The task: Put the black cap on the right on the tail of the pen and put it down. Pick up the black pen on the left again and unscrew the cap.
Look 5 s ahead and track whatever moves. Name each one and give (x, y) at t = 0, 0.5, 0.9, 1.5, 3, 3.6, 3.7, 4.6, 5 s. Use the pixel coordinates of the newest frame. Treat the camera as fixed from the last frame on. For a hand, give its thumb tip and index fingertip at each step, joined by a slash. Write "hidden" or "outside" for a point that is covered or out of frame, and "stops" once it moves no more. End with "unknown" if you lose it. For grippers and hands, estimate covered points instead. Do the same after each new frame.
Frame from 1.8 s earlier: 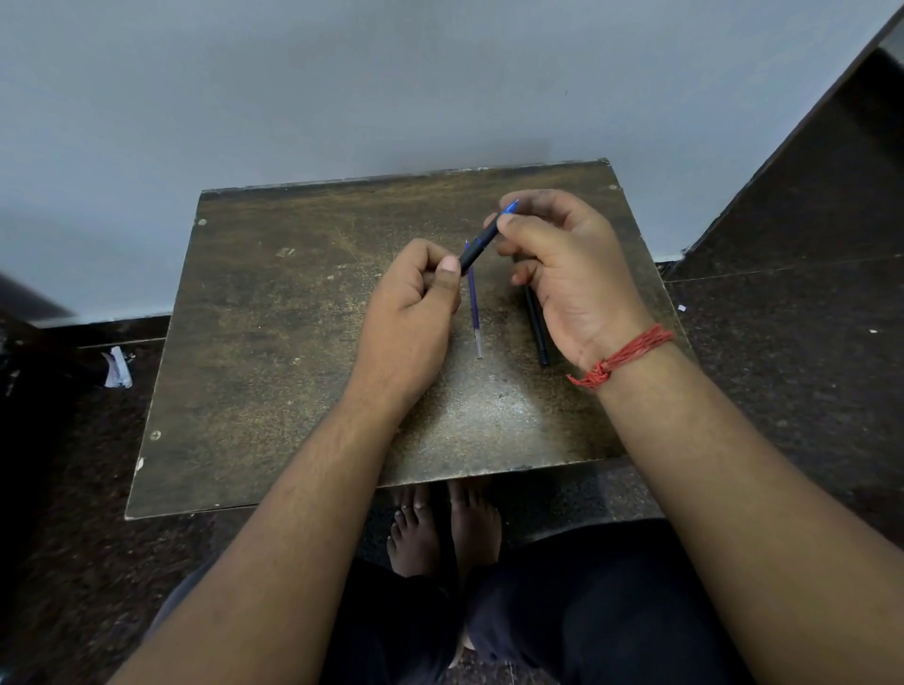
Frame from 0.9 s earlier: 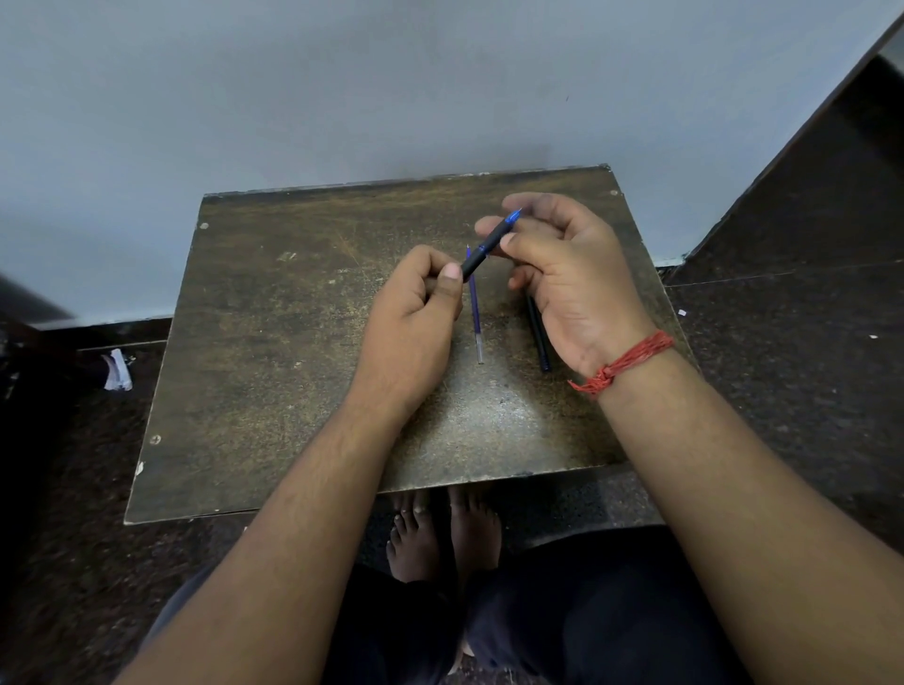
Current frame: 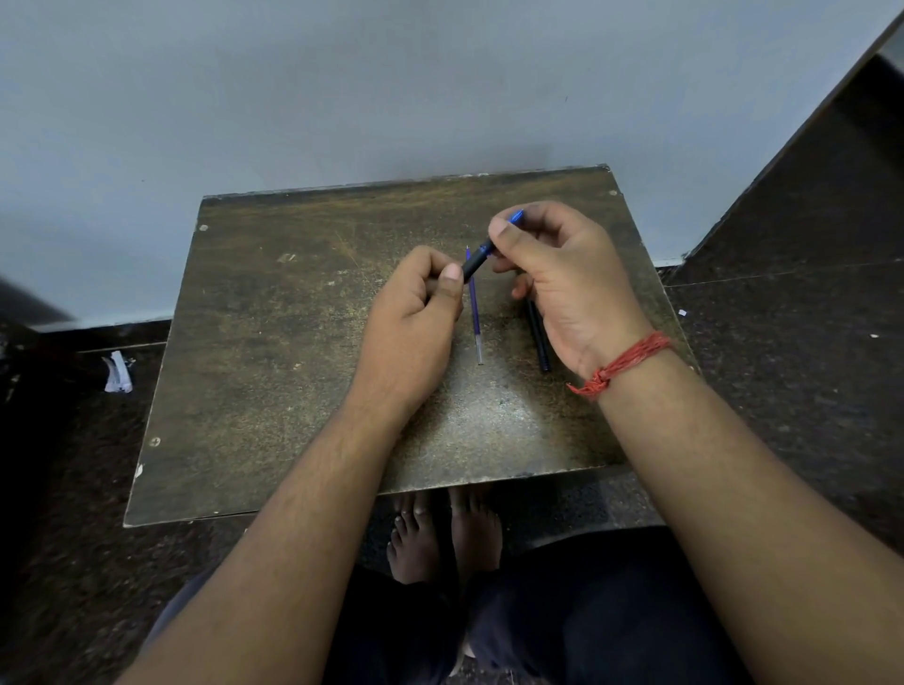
black pen barrel: (449, 287) (449, 287) (451, 288) (434, 280) (450, 286) (441, 284) (442, 283) (441, 285) (407, 272)
black pen grip with blue tip: (504, 230) (506, 229) (526, 218) (544, 214) (491, 297) stops
blue ink refill: hidden hidden hidden (474, 228) (500, 238) (579, 277) (575, 284) (554, 282) (554, 282)
blue ink refill: hidden hidden hidden hidden hidden hidden hidden (590, 284) (568, 240)
left hand: (456, 264)/(462, 290) (457, 263)/(464, 288) (459, 267)/(465, 293) (442, 254)/(450, 280) (457, 267)/(460, 292) (448, 261)/(456, 290) (448, 261)/(455, 292) (447, 261)/(454, 292) (406, 251)/(420, 276)
right hand: (494, 228)/(499, 223) (494, 227)/(502, 224) (525, 226)/(524, 201) (535, 212)/(535, 215) (508, 218)/(511, 230) (564, 233)/(568, 242) (558, 242)/(566, 249) (590, 235)/(587, 240) (480, 265)/(492, 275)

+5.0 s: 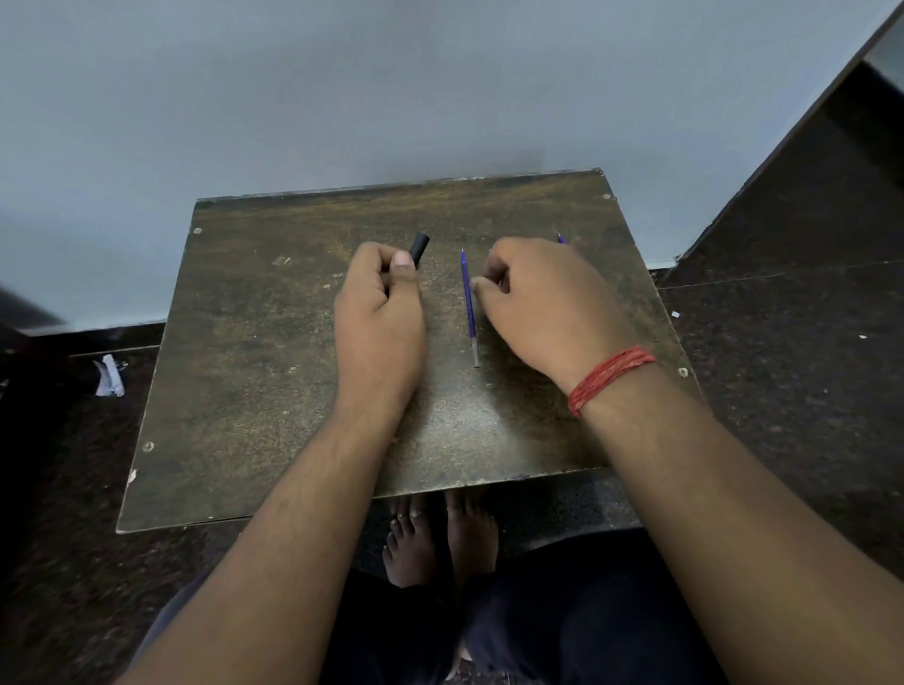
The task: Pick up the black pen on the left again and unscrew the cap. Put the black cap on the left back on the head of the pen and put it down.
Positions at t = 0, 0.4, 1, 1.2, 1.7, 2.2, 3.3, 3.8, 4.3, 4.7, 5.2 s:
black pen barrel: (403, 275) (394, 273) (396, 272) (410, 278) (440, 288) (441, 287) (442, 284) (427, 279) (428, 278) (447, 288) (447, 289)
black pen grip with blue tip: (486, 300) (486, 300) (486, 300) (486, 300) (486, 300) (486, 300) (486, 300) (483, 289) (522, 220) (561, 195) (548, 200)
blue ink refill: (469, 308) (456, 311) (473, 240) (529, 230) (537, 212) (534, 212) (479, 248) (456, 239) (458, 237) (483, 254) (482, 255)
left hand: (401, 254)/(415, 279) (392, 250)/(406, 279) (393, 248)/(407, 275) (410, 251)/(422, 279) (446, 267)/(453, 293) (449, 268)/(457, 293) (445, 266)/(455, 291) (427, 256)/(439, 285) (429, 258)/(437, 287) (453, 269)/(457, 298) (452, 270)/(457, 297)
right hand: (475, 268)/(488, 278) (469, 310)/(476, 311) (490, 276)/(495, 272) (495, 253)/(505, 238) (495, 230)/(517, 218) (489, 238)/(510, 225) (504, 213)/(496, 226) (465, 283)/(485, 265) (515, 221)/(516, 213) (557, 195)/(560, 191) (542, 205)/(536, 194)

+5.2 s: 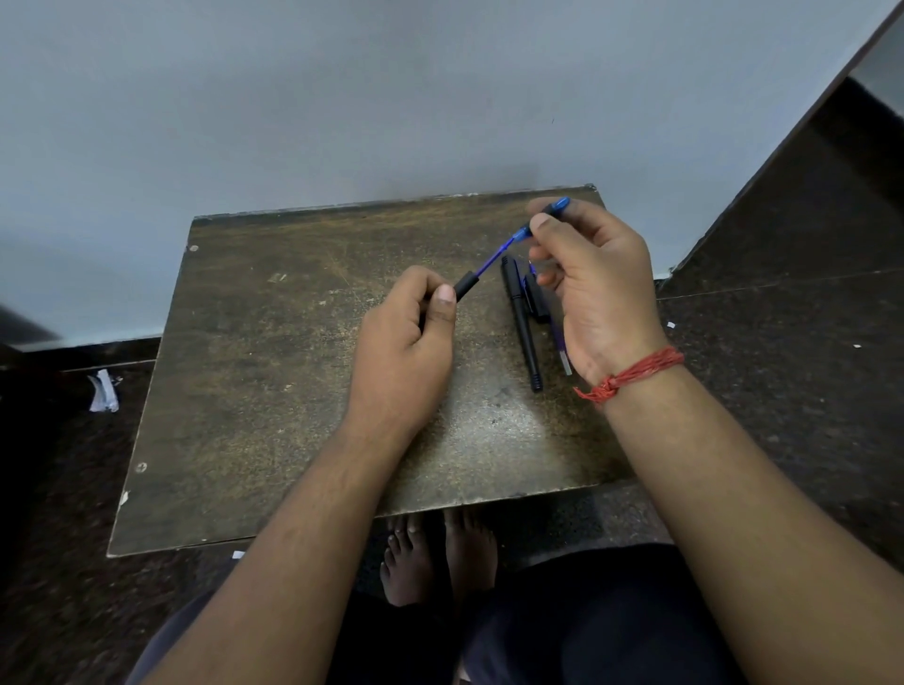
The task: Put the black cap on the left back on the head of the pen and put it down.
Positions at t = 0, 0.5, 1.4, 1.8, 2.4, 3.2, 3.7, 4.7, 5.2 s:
black pen barrel: (442, 306) (439, 305) (443, 304) (444, 304) (443, 304) (444, 304) (443, 304) (447, 302) (421, 291)
black pen grip with blue tip: (541, 219) (490, 254) (492, 251) (491, 250) (491, 253) (488, 258) (487, 257) (485, 255) (455, 240)
left hand: (447, 288)/(451, 314) (442, 288)/(451, 311) (448, 285)/(455, 310) (447, 286)/(457, 310) (449, 287)/(457, 309) (451, 286)/(460, 307) (448, 285)/(458, 309) (451, 288)/(452, 300) (425, 279)/(430, 299)
right hand: (535, 223)/(529, 212) (480, 262)/(472, 257) (484, 252)/(486, 237) (496, 247)/(504, 220) (493, 252)/(494, 229) (494, 236)/(496, 228) (495, 234)/(500, 231) (510, 221)/(516, 224) (533, 277)/(539, 277)

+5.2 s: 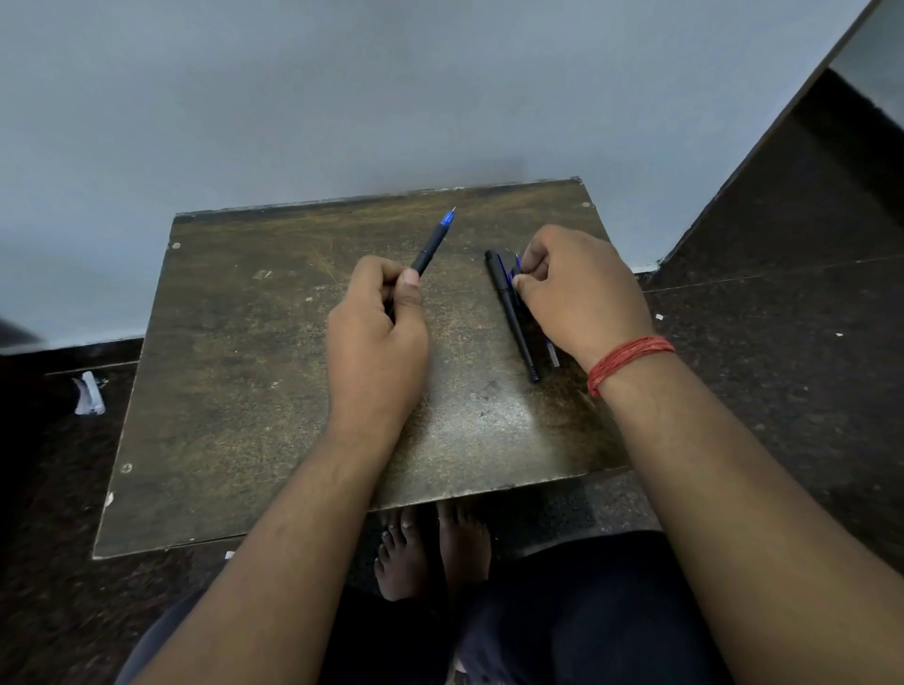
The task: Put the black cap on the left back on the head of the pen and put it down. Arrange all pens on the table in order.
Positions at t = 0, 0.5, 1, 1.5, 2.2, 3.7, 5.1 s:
black pen barrel: (407, 285) (408, 287) (413, 287) (444, 298) (425, 289) (461, 315) hidden
black pen grip with blue tip: (439, 233) (441, 233) (448, 235) (489, 253) hidden hidden hidden
black pen cap with blue clip: (518, 287) (514, 286) (543, 237) (534, 217) (457, 239) (453, 279) hidden
left hand: (410, 273)/(416, 293) (412, 273)/(417, 293) (416, 271)/(424, 291) (447, 289)/(448, 304) (424, 286)/(428, 296) (391, 283)/(347, 233) (390, 290)/(355, 240)
right hand: (520, 270)/(526, 270) (518, 284)/(525, 269) (538, 236)/(538, 228) (530, 217)/(537, 215) (450, 252)/(465, 217) (454, 320)/(463, 279) (543, 295)/(570, 269)

